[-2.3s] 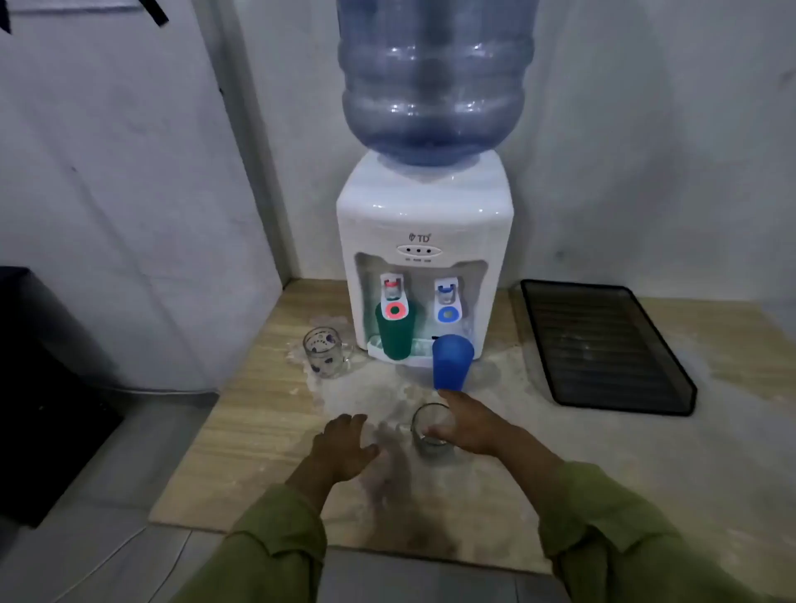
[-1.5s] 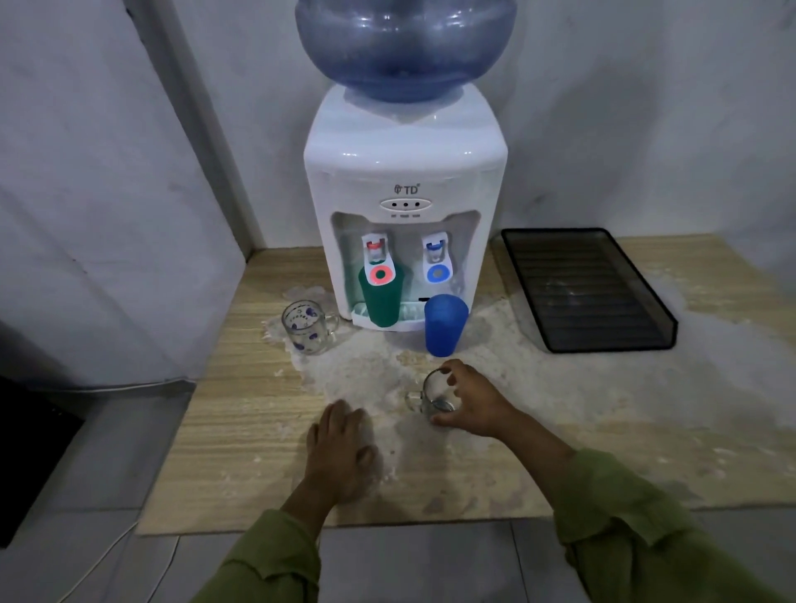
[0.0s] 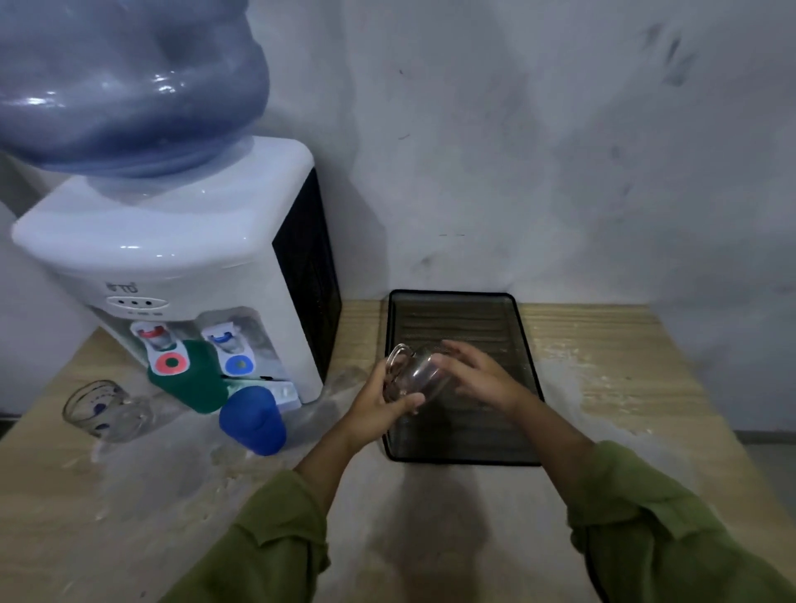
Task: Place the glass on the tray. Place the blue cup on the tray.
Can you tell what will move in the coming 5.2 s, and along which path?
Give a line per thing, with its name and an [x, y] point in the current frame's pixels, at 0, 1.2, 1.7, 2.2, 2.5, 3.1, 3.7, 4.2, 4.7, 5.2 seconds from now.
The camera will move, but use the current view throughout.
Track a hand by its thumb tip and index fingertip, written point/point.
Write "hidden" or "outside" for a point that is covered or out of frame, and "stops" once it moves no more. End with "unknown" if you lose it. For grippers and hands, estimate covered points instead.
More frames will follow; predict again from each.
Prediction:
clear glass mug: [419, 378] hidden [426, 300] [425, 312] stops
blue plastic cup: [254, 419] [254, 419] [254, 419] [254, 419] [254, 419] [259, 418] [380, 389] [482, 340] [486, 312] [484, 309]
left hand: [422, 399]/[410, 361] [437, 292]/[411, 291] [451, 296]/[415, 291] [427, 312]/[400, 304] [338, 371]/[325, 364] [270, 430]/[235, 388] [349, 374]/[346, 369] [394, 379]/[388, 359] [390, 375]/[384, 351] [390, 383]/[385, 362]
right hand: [431, 360]/[438, 342] [457, 380]/[472, 346] [459, 381]/[474, 345] [453, 382]/[460, 355] [392, 416]/[396, 382] [303, 469]/[317, 421] [372, 421]/[396, 386] [476, 346]/[501, 319] [482, 309]/[497, 278] [481, 316]/[498, 281]

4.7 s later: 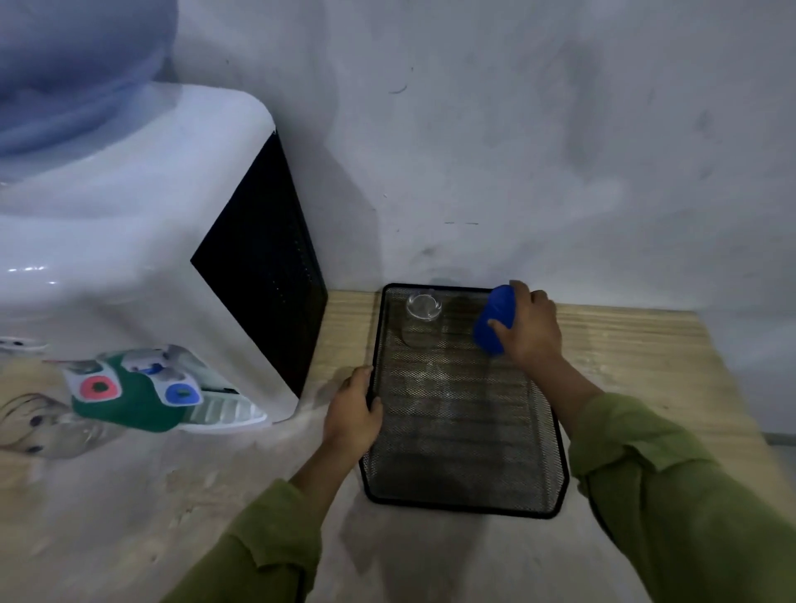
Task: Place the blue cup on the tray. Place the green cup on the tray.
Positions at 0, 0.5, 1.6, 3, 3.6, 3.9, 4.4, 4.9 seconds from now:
green plastic cup: [134, 399] [134, 399] [134, 399] [208, 486] [401, 412] [480, 372] [496, 372] [475, 360]
left hand: [375, 397]/[370, 366] [374, 408]/[371, 379] [117, 528]/[109, 481] [166, 486]/[174, 442] [350, 420]/[342, 402] [369, 433]/[366, 400] [368, 435]/[367, 399] [323, 450]/[330, 435]
right hand: [492, 321]/[514, 282] [490, 332]/[516, 288] [160, 485]/[193, 433] [192, 533]/[229, 460] [391, 449]/[421, 400] [479, 396]/[506, 355] [488, 376]/[511, 332] [441, 377]/[468, 334]

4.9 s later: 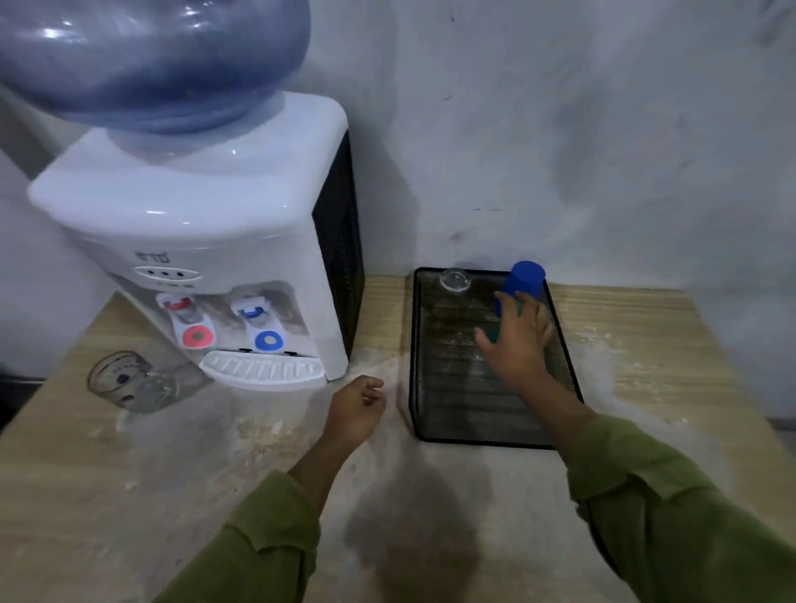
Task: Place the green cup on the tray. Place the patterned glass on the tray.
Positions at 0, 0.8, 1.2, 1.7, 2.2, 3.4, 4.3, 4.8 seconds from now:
green plastic cup: [502, 321] [520, 334] stops
patterned glass mug: [131, 382] [131, 382] [123, 377] [177, 398] [310, 404] [443, 347] [454, 344] [452, 350]
left hand: [377, 396]/[381, 386] [133, 435]/[102, 421] [143, 389]/[98, 368] [190, 406]/[161, 391] [294, 390]/[304, 399] [460, 374]/[432, 334] [467, 371]/[444, 333] [443, 387]/[429, 343]
right hand: [478, 329]/[500, 293] [291, 461]/[308, 407] [293, 463]/[308, 404] [283, 460]/[306, 401] [300, 440]/[321, 396] [484, 395]/[499, 379] [482, 420]/[500, 375] [477, 411]/[501, 380]

